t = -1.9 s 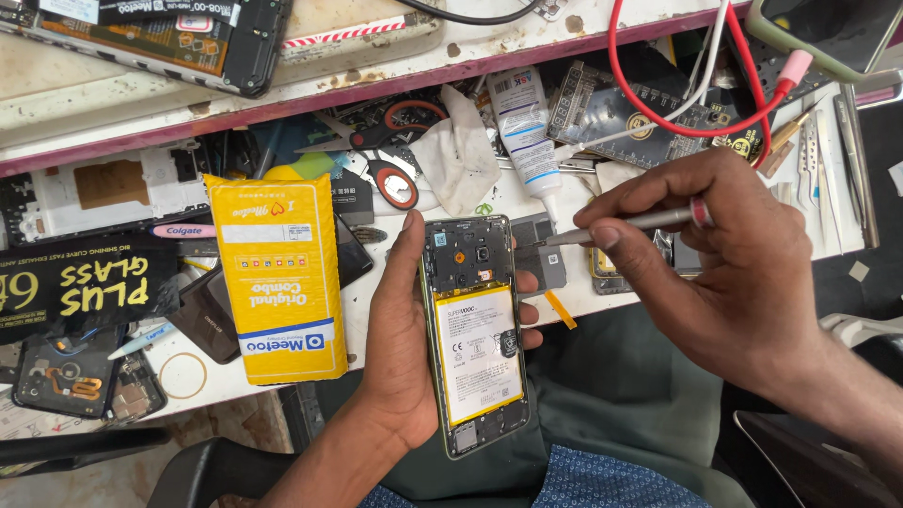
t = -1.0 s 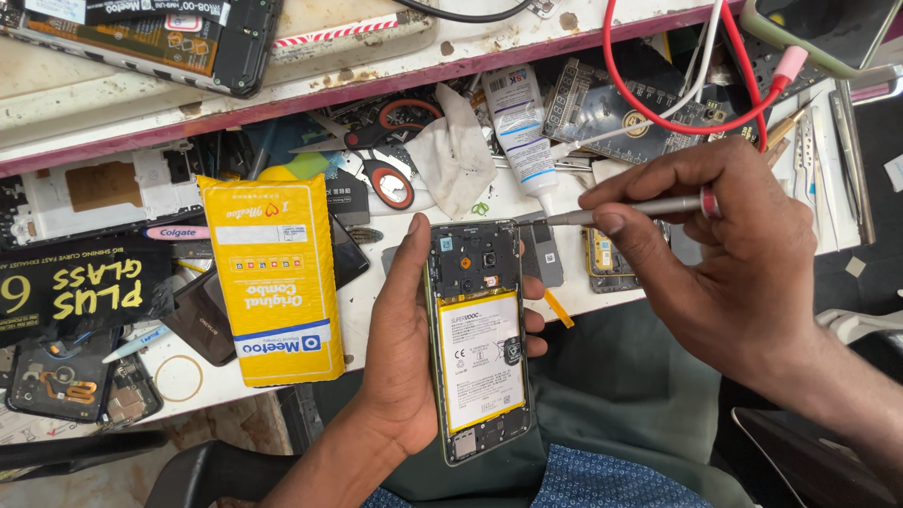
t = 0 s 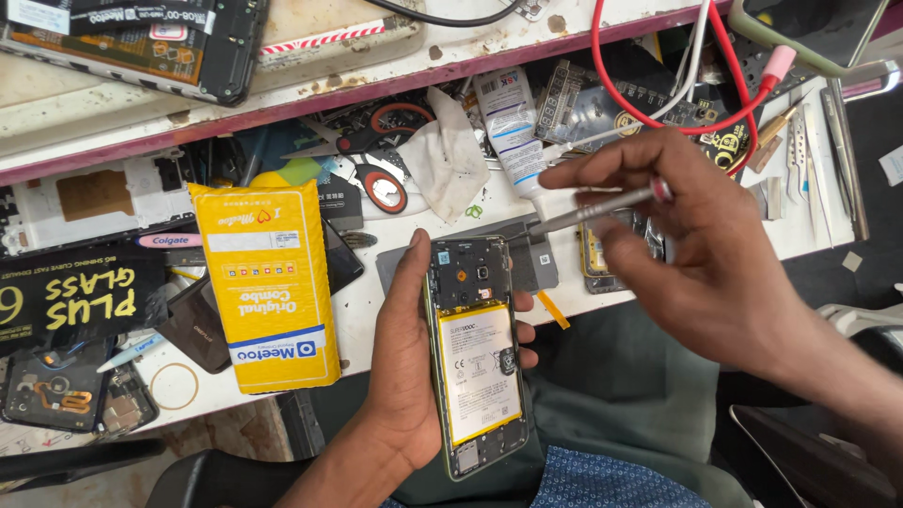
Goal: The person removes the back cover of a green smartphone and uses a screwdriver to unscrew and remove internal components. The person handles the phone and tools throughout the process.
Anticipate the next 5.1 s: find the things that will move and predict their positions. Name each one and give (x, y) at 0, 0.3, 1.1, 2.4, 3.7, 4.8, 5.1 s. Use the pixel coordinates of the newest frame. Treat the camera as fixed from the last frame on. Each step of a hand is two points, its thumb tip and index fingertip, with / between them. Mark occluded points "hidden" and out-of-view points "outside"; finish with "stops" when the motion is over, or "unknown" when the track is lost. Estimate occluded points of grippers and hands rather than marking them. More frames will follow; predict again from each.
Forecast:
silver screwdriver with red cap: (590, 213) (596, 211) (599, 212) (597, 235) stops
right hand: (592, 220)/(595, 172) (596, 218)/(601, 171) (593, 217)/(610, 181) (587, 234)/(608, 200) (588, 234)/(608, 197) (572, 240)/(606, 200) (577, 239)/(607, 200)

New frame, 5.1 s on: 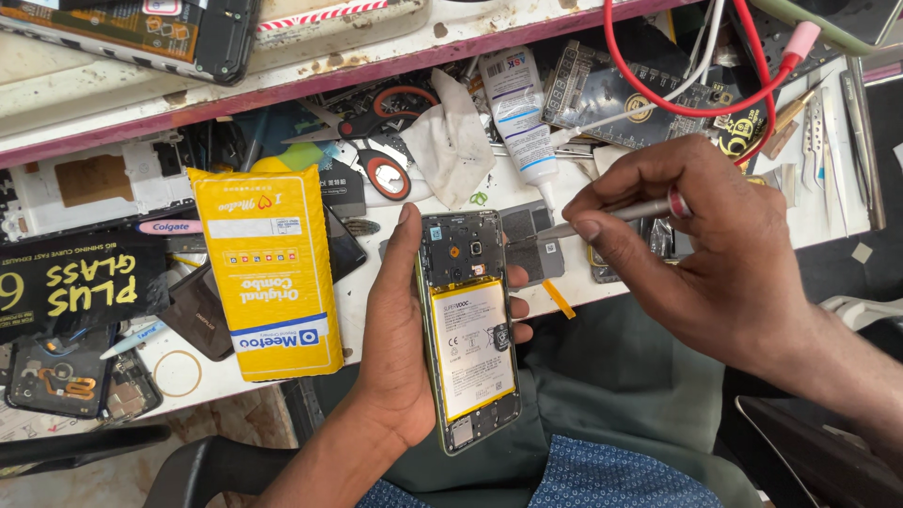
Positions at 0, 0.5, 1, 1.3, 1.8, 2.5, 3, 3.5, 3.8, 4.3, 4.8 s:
left hand: (398, 215)/(499, 250) (405, 215)/(504, 246) (395, 220)/(496, 238) (399, 220)/(506, 241) (398, 218)/(506, 240) (402, 219)/(514, 244) (401, 217)/(509, 243) (403, 217)/(515, 242) (406, 220)/(518, 245) (400, 217)/(511, 245) (391, 213)/(505, 241)
right hand: (583, 225)/(615, 184) (579, 226)/(616, 186) (574, 228)/(603, 193) (571, 232)/(599, 194) (570, 233)/(596, 193) (575, 231)/(612, 192) (580, 224)/(616, 182) (578, 225)/(611, 184) (577, 232)/(625, 192) (586, 222)/(593, 186) (593, 218)/(620, 183)

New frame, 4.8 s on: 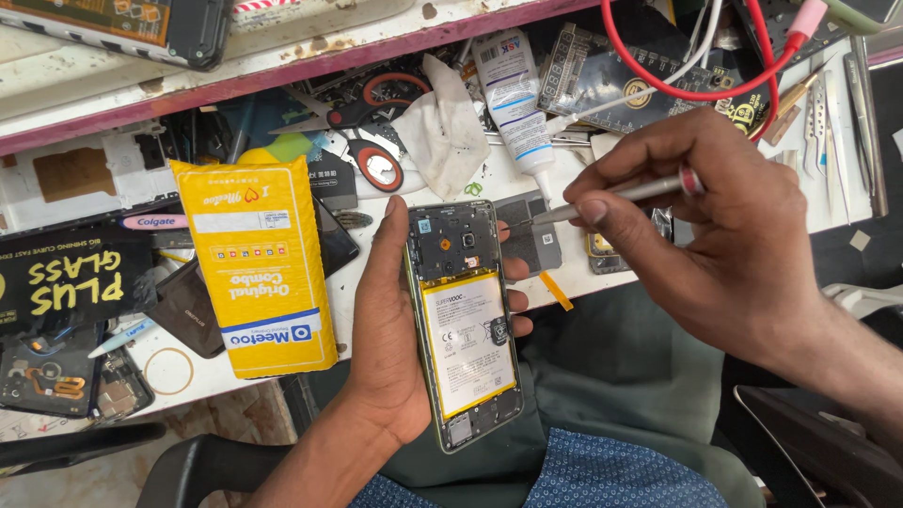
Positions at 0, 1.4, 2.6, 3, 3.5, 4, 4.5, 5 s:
green smartphone with exposed battery: (464, 326) (466, 324) (486, 335) (511, 290) (505, 278) (407, 301) (417, 307) (429, 311)
silver screwdriver with red cap: (604, 203) (618, 201) (604, 249) (605, 252) (594, 248) (566, 241) (566, 235) (634, 180)
left hand: (384, 205)/(503, 232) (386, 203)/(507, 229) (418, 255)/(522, 259) (507, 290)/(524, 235) (486, 263)/(536, 269) (301, 199)/(402, 203) (328, 198)/(433, 215) (343, 197)/(443, 221)
right hand: (593, 207)/(620, 169) (602, 192)/(633, 152) (537, 268)/(533, 252) (539, 265)/(536, 266) (546, 264)/(540, 268) (527, 249)/(521, 234) (527, 241)/(532, 229) (627, 143)/(666, 114)

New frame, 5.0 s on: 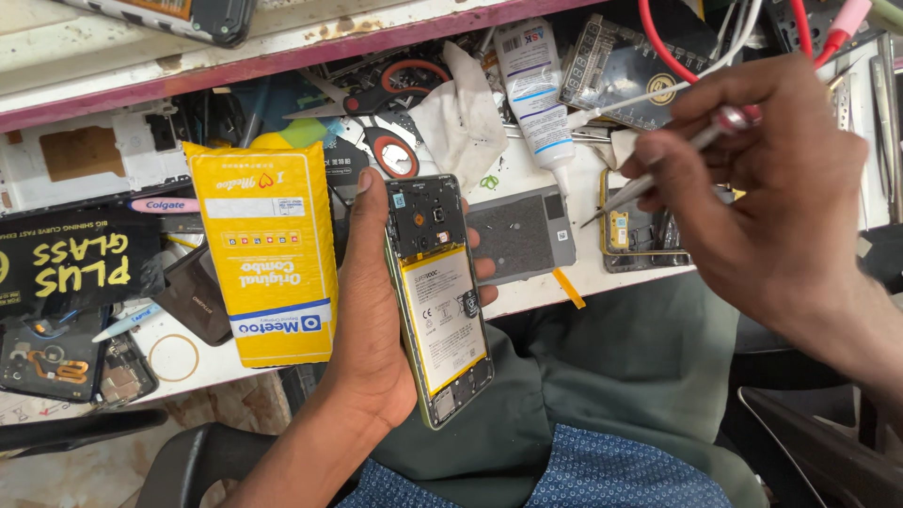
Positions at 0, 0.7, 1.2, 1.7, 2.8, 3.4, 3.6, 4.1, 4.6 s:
green smartphone with exposed battery: (439, 301) (442, 301) (473, 317) (468, 315) (488, 322) (484, 326) (492, 328) (496, 329) (496, 335)
silver screwdriver with red cap: (657, 172) (619, 181) (608, 183) (588, 199) (599, 198) (680, 213) (674, 215) (655, 225) (641, 225)
left hand: (355, 181)/(455, 209) (369, 184)/(458, 218) (408, 197)/(508, 220) (396, 196)/(492, 216) (439, 205)/(527, 231) (420, 203)/(532, 239) (427, 203)/(550, 244) (436, 205)/(548, 248) (445, 211)/(542, 251)
right hand: (653, 134)/(695, 104) (605, 169)/(643, 135) (600, 158)/(641, 138) (579, 187)/(615, 159) (587, 187)/(627, 154) (648, 194)/(757, 153) (642, 216)/(751, 176) (611, 234)/(703, 190) (589, 236)/(648, 210)

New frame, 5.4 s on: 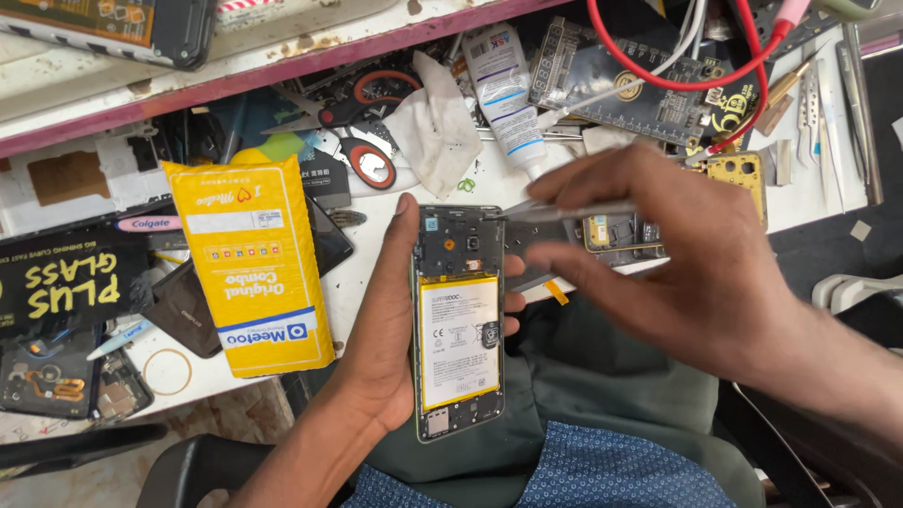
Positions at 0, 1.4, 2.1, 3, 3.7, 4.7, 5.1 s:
silver screwdriver with red cap: (578, 210) (588, 194) (602, 195) (602, 199) (581, 246) (557, 244) (566, 244)
right hand: (550, 250)/(576, 215) (568, 205)/(583, 165) (584, 200)/(620, 158) (576, 200)/(618, 159) (556, 257)/(584, 213) (534, 287)/(557, 232) (536, 270)/(561, 231)

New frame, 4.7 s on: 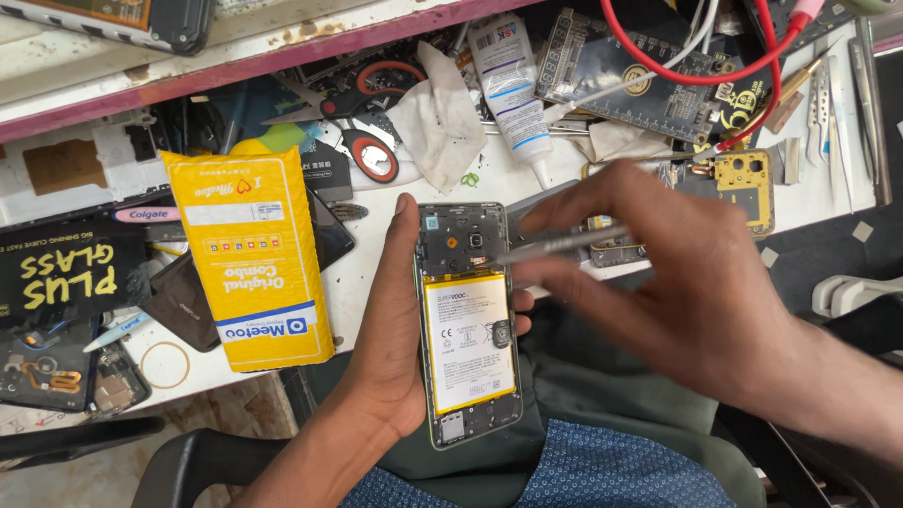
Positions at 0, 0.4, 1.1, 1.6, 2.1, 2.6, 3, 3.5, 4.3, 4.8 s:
green smartphone with exposed battery: (468, 325) (470, 332) (475, 333) (476, 335) (479, 339) (477, 338) (475, 337) (474, 331) (496, 351) (507, 360)
silver screwdriver with red cap: (562, 244) (570, 244) (576, 240) (592, 260) (585, 257) (583, 266) (583, 265) (638, 224) (611, 235) (589, 240)
left hand: (396, 206)/(506, 248) (395, 211)/(505, 251) (399, 209)/(513, 249) (405, 210)/(516, 260) (413, 215)/(517, 256) (412, 214)/(520, 255) (408, 215)/(521, 255) (402, 209)/(510, 242) (444, 229)/(537, 233) (458, 234)/(559, 285)
right hand: (537, 288)/(562, 232) (539, 271)/(565, 231) (543, 273)/(561, 238) (556, 296)/(559, 278) (563, 308)/(570, 255) (562, 300)/(585, 252) (562, 298)/(584, 249) (611, 221)/(645, 158) (573, 243)/(640, 210) (596, 266)/(625, 256)

